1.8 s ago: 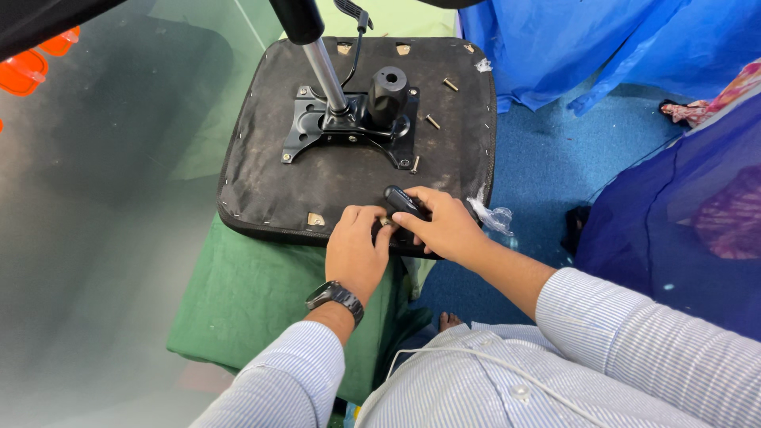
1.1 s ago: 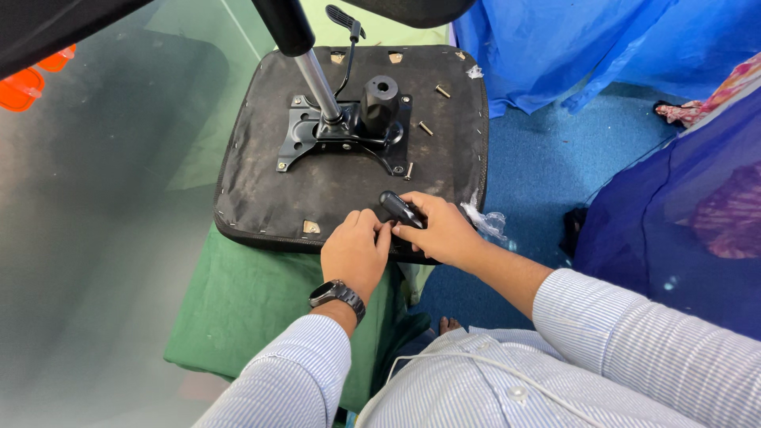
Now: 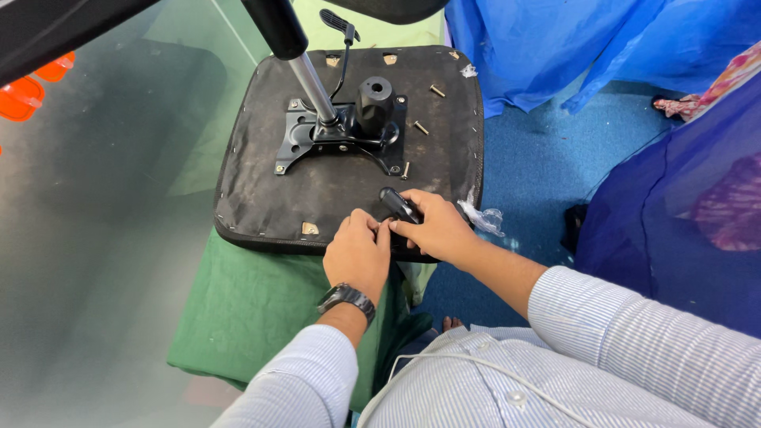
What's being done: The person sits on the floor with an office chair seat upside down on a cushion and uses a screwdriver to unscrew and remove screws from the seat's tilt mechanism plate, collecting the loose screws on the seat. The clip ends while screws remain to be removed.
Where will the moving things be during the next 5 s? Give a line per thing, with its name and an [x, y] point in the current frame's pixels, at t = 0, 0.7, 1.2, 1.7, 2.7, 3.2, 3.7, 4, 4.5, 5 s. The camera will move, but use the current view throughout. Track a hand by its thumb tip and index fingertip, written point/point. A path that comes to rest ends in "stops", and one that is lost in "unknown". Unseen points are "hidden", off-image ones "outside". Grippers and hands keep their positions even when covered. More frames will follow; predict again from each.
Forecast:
black-handled screwdriver: [402, 207] [401, 205] [379, 188] [394, 202] [382, 203] [371, 197] [400, 195] [406, 196] [425, 152] [454, 213]
left hand: [385, 224]/[371, 231] [383, 226]/[374, 232] [387, 232]/[389, 226] [376, 235]/[381, 226] [357, 246]/[343, 236] [354, 250]/[347, 241] [386, 231]/[373, 230] [387, 228]/[370, 228] [377, 239]/[375, 225] [394, 234]/[385, 219]
right hand: [393, 227]/[392, 203] [392, 226]/[393, 203] [386, 194]/[336, 169] [383, 216]/[369, 180] [381, 237]/[384, 232] [380, 234]/[381, 234] [401, 196]/[405, 181] [412, 209]/[408, 190] [413, 160]/[419, 156] [435, 218]/[443, 211]

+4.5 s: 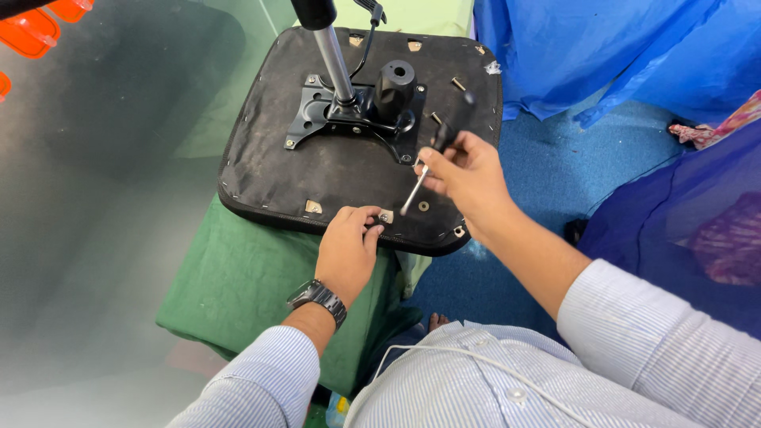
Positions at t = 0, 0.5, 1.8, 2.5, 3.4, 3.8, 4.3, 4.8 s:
black-handled screwdriver: [439, 145] [459, 210] [443, 246] [437, 255] [439, 252] [443, 243] [440, 227] [434, 250]
left hand: [378, 226]/[378, 212] [396, 223]/[389, 208] [391, 229]/[380, 211] [381, 219]/[381, 215] [385, 214]/[381, 212] [386, 212]/[379, 213] [383, 213]/[378, 215] [380, 215]/[378, 211]
right hand: [425, 152]/[432, 149] [440, 212]/[448, 207] [446, 258]/[462, 253] [434, 268]/[452, 268] [433, 263]/[444, 264] [438, 255]/[459, 253] [445, 238]/[461, 229] [430, 261]/[446, 270]

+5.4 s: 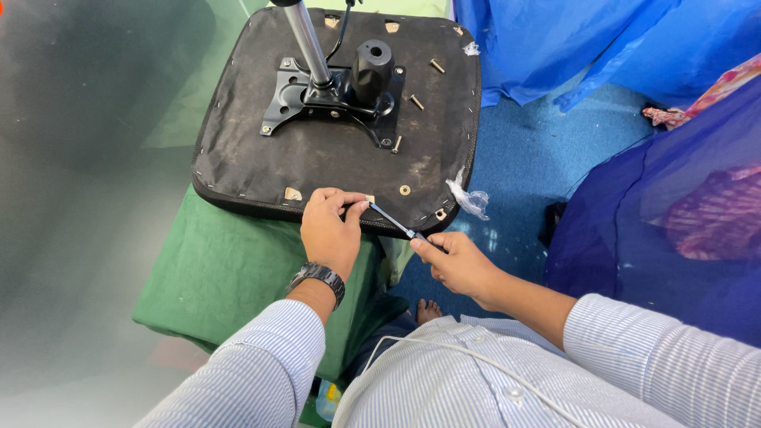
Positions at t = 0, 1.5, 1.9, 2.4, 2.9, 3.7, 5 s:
black-handled screwdriver: [417, 238] [404, 241] [402, 238] [405, 237] [425, 209] [393, 200] [390, 141]
right hand: [414, 245]/[427, 265] [402, 243]/[421, 278] [403, 239]/[423, 273] [407, 238]/[424, 274] [431, 220]/[438, 215] [401, 209]/[422, 197] [396, 158]/[404, 151]

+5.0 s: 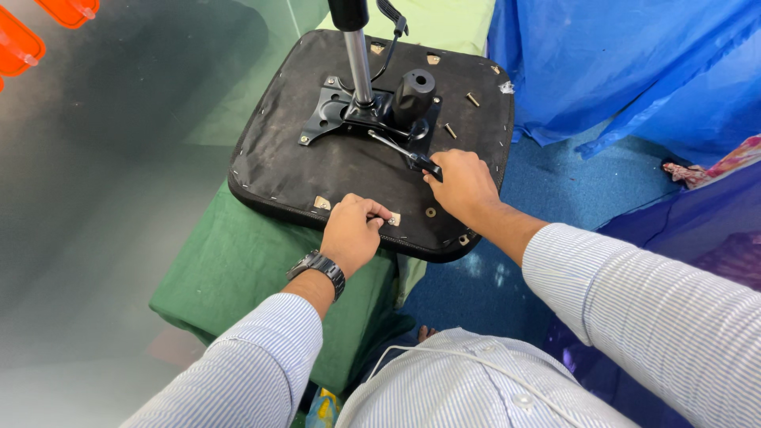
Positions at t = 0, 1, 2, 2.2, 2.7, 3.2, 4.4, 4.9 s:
black-handled screwdriver: [420, 160] [377, 199] [368, 191] [374, 191] [424, 189] [452, 192] [430, 211] [422, 213]
left hand: [381, 220]/[387, 219] [378, 224]/[382, 221] [387, 213]/[386, 206] [385, 214]/[386, 208] [389, 208]/[392, 205] [391, 208]/[393, 207] stops
right hand: [424, 176]/[432, 171] [409, 204]/[393, 202] [395, 206]/[379, 197] [401, 209]/[384, 201] [420, 202]/[424, 181] [461, 199]/[470, 189] [439, 193]/[441, 191] [416, 201]/[419, 197]

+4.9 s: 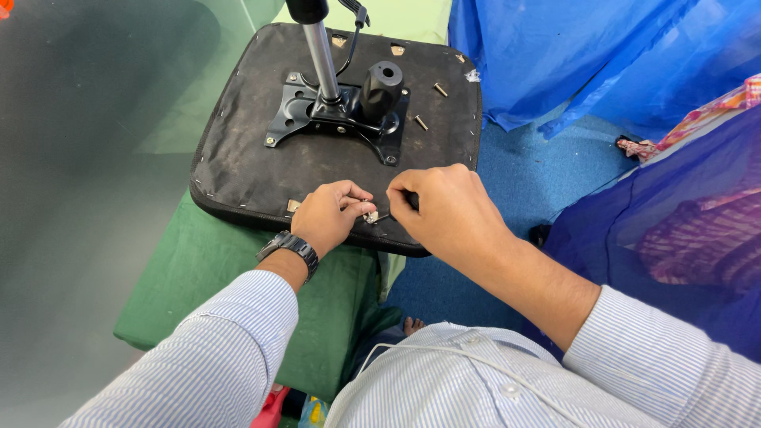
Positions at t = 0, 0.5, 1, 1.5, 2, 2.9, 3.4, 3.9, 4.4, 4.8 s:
black-handled screwdriver: [400, 208] [399, 208] [396, 212] [393, 216] [400, 218] [394, 222] stops
right hand: [393, 195]/[395, 191] [401, 191]/[401, 187] [375, 204]/[378, 200] [396, 211]/[397, 210] [400, 208]/[404, 212] [387, 220]/[394, 228] [394, 224]/[420, 238] [410, 236]/[415, 240] [397, 230]/[416, 228] [410, 245]/[412, 243]

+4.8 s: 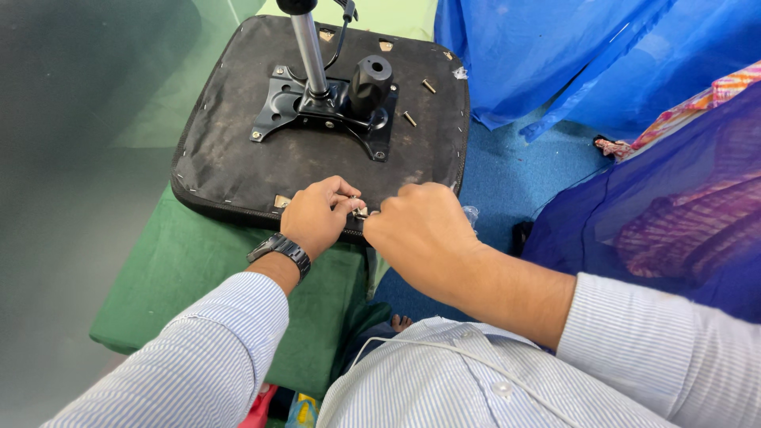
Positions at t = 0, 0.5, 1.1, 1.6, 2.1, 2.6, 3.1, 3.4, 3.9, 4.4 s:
right hand: [402, 240]/[404, 239] [407, 230]/[418, 230] [401, 227]/[400, 226] [402, 213]/[412, 220] [403, 221]/[409, 230] [396, 216]/[411, 225] [405, 231]/[405, 230] [409, 216]/[414, 216] [408, 234]/[399, 217] [397, 223]/[393, 215]

